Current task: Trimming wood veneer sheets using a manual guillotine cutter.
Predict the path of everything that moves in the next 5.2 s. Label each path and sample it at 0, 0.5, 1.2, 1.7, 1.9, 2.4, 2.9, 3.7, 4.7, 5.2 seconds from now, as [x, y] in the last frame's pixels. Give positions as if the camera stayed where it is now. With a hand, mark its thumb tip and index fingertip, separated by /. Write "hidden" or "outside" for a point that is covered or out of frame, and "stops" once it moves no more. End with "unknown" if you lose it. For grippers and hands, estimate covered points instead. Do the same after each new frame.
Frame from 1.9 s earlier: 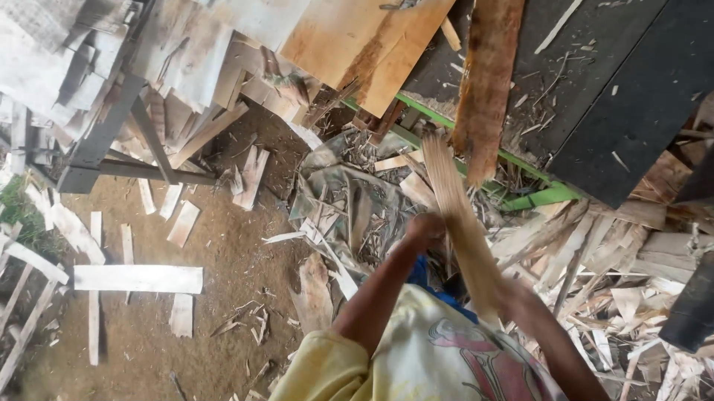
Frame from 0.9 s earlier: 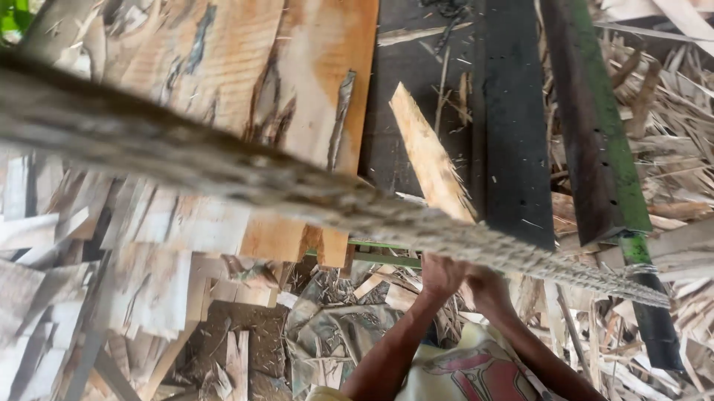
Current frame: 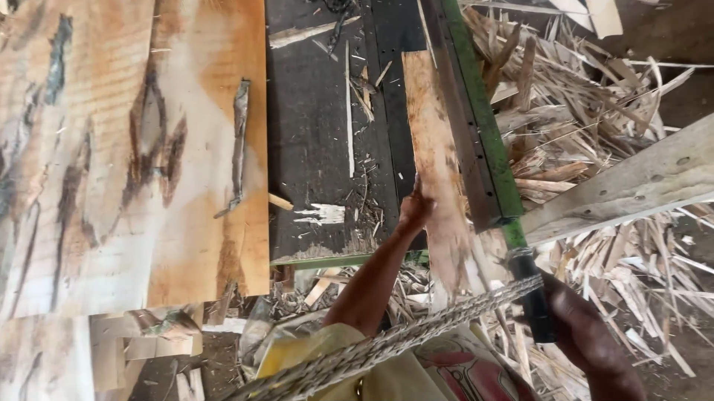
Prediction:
orange-brown veneer strip: [435, 167] [441, 167] [441, 161] [427, 129] [433, 128] [432, 132] [411, 135] [415, 131] [396, 227] [362, 247]
green guillotine blade lever: [477, 128] [476, 149] [478, 142] [460, 136] [466, 136] [463, 138] [433, 117] [435, 113] [509, 169] [509, 169]
thin veneer offcut: hidden hidden hidden hidden hidden hidden hidden hidden [414, 178] [399, 199]
left hand: [440, 199]/[425, 175] [441, 204]/[425, 178] [433, 193]/[425, 168] [424, 163]/[420, 140] [426, 163]/[423, 138] [428, 161]/[422, 135] [416, 166]/[401, 142] [426, 171]/[399, 142] [388, 277]/[388, 270] [349, 289]/[361, 285]
right hand: [554, 290]/[527, 272] [513, 301]/[520, 283] [527, 313]/[529, 287] [506, 310]/[523, 283] [509, 315]/[527, 287] [507, 316]/[525, 289] [510, 297]/[513, 269] [492, 303]/[501, 289] [413, 240]/[411, 240] [429, 275]/[434, 279]

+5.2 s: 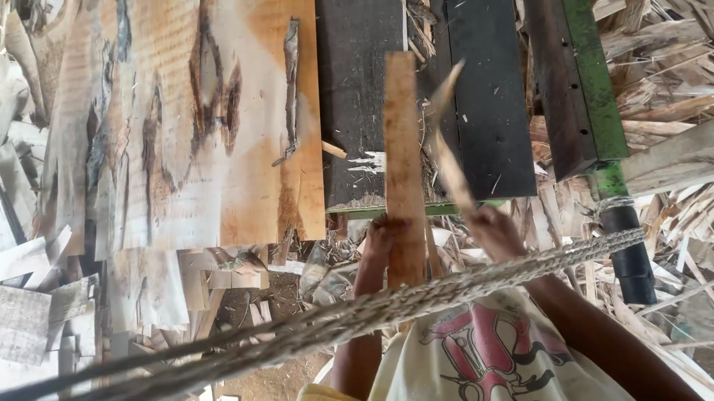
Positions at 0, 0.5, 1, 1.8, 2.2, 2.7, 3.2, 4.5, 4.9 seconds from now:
orange-brown veneer strip: [404, 184] [385, 144] [424, 154] [447, 166] [440, 164] [422, 193] [322, 188] [399, 145] [410, 136]
green guillotine blade lever: [578, 78] [578, 78] [578, 78] [578, 78] [578, 78] [578, 78] [578, 78] [558, 76] [566, 64]
thin veneer offcut: [446, 139] [439, 223] [487, 157] hidden hidden hidden hidden hidden hidden
left hand: [390, 227]/[401, 225] [399, 193]/[397, 182] [397, 230]/[401, 219] [387, 253]/[386, 243] [353, 275]/[355, 267] [339, 273]/[340, 278] [338, 250]/[342, 264] [432, 143]/[427, 143] [440, 137]/[433, 138]
right hand: [472, 218]/[477, 224] [483, 250]/[484, 235] [483, 184]/[485, 186] [466, 156]/[461, 171] [466, 174]/[474, 182] [451, 194]/[452, 198] [482, 199]/[492, 210] [603, 258]/[600, 210] [598, 257]/[609, 216]

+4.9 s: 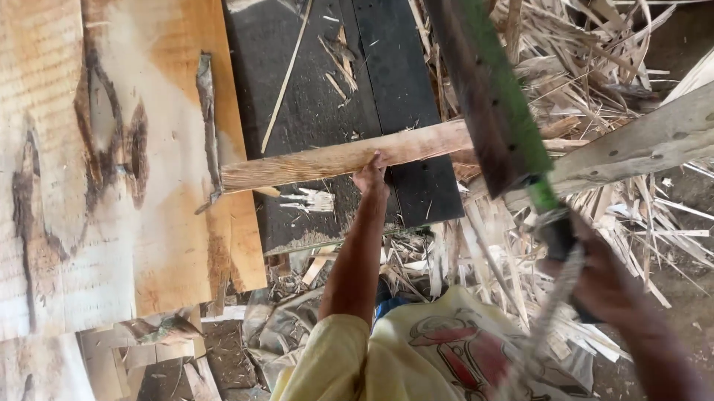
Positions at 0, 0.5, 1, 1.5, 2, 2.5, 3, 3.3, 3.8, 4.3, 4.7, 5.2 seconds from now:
orange-brown veneer strip: [348, 157] [343, 169] [393, 231] [389, 308] hidden hidden hidden hidden hidden hidden hidden hidden
green guillotine blade lever: [489, 95] [483, 109] [509, 70] hidden hidden hidden hidden hidden hidden hidden hidden hidden
narrow grey bark strip: [209, 128] [209, 128] [209, 128] [209, 128] [209, 128] [209, 128] [209, 128] [213, 114] [223, 132] hidden hidden hidden
large ragged veneer sheet: [39, 95] [39, 95] [39, 95] [39, 95] [39, 95] [39, 95] [39, 95] [39, 95] [39, 95] [39, 95] [39, 95] outside
left hand: [377, 156]/[370, 157] [370, 166]/[367, 164] [418, 238]/[418, 233] [404, 320]/[413, 319] [338, 360]/[340, 356] [300, 344]/[300, 333] [157, 331]/[161, 321] [141, 322]/[161, 313] [150, 312]/[163, 314] [149, 309]/[163, 311] [109, 271]/[90, 268] [127, 258]/[99, 255]
right hand: [537, 268]/[541, 228] [508, 261]/[515, 243] [511, 262]/[505, 240] [481, 331]/[472, 316] [345, 346]/[339, 328] [365, 320]/[365, 309] [243, 206]/[255, 182] [234, 180]/[249, 174] [252, 169]/[253, 166] unknown

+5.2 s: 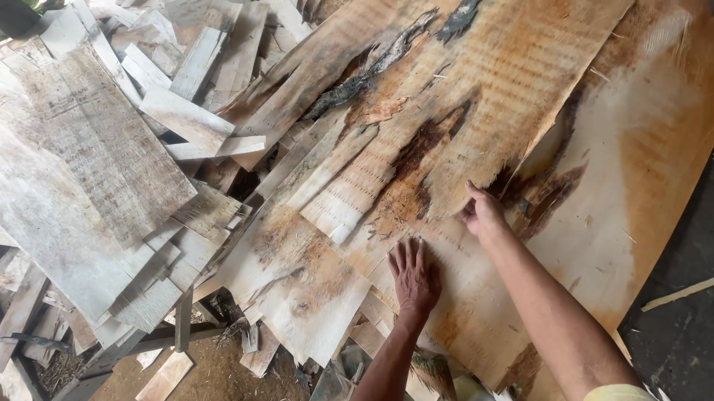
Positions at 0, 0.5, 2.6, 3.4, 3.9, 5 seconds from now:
large ragged veneer sheet: [430, 84] [432, 67] [651, 193] [694, 234] [694, 207] [655, 183]
dark bark piece: [460, 19] [460, 19] [460, 19] [460, 19] [460, 19] [679, 137]
left hand: [435, 266]/[419, 240] [435, 261]/[419, 236] [507, 375]/[509, 350] [542, 386]/[537, 349] [544, 333]/[546, 330] [568, 286]/[545, 250]
right hand: [468, 185]/[466, 188] [489, 103]/[488, 99] outside [551, 360]/[578, 349] [564, 361]/[564, 344] [647, 159]/[668, 170]

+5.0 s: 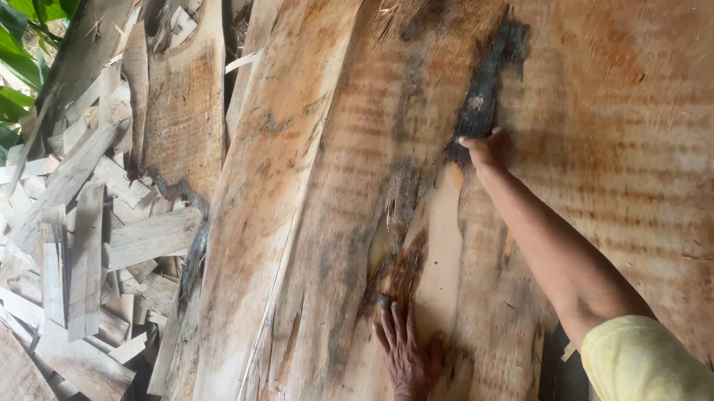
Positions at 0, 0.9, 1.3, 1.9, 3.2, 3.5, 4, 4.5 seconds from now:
large ragged veneer sheet: [480, 189] [480, 189] [480, 189] [480, 189] [443, 171] [413, 180] [434, 184] [443, 178]
dark bark piece: [486, 89] [544, 268] hidden hidden hidden hidden hidden hidden
left hand: [440, 332]/[406, 302] [451, 339]/[417, 306] [448, 351]/[413, 316] outside outside outside outside outside
right hand: [462, 139]/[490, 133] [579, 313]/[574, 295] outside outside outside outside outside outside

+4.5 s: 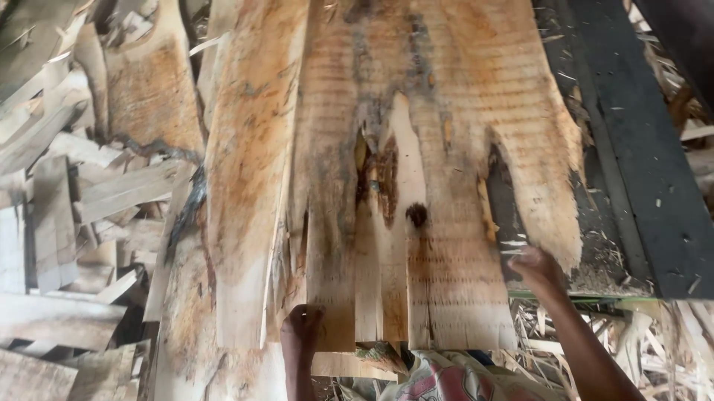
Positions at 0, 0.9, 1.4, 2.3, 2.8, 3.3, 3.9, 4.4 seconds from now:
large ragged veneer sheet: [407, 111] [407, 108] [406, 114] [425, 124] [439, 113] [432, 120] [508, 159] [508, 159]
left hand: [321, 309]/[315, 312] [320, 295]/[318, 299] [333, 295]/[318, 297] [460, 286]/[456, 283] [455, 294]/[449, 278] [449, 321]/[445, 306] [539, 373]/[528, 355] [482, 333]/[464, 318]
right hand: [510, 263]/[523, 252] [551, 228]/[573, 226] [546, 219]/[567, 221] [550, 233]/[589, 220] [574, 222]/[561, 227] [600, 211]/[603, 206] [699, 257]/[691, 239] [629, 286]/[666, 261]

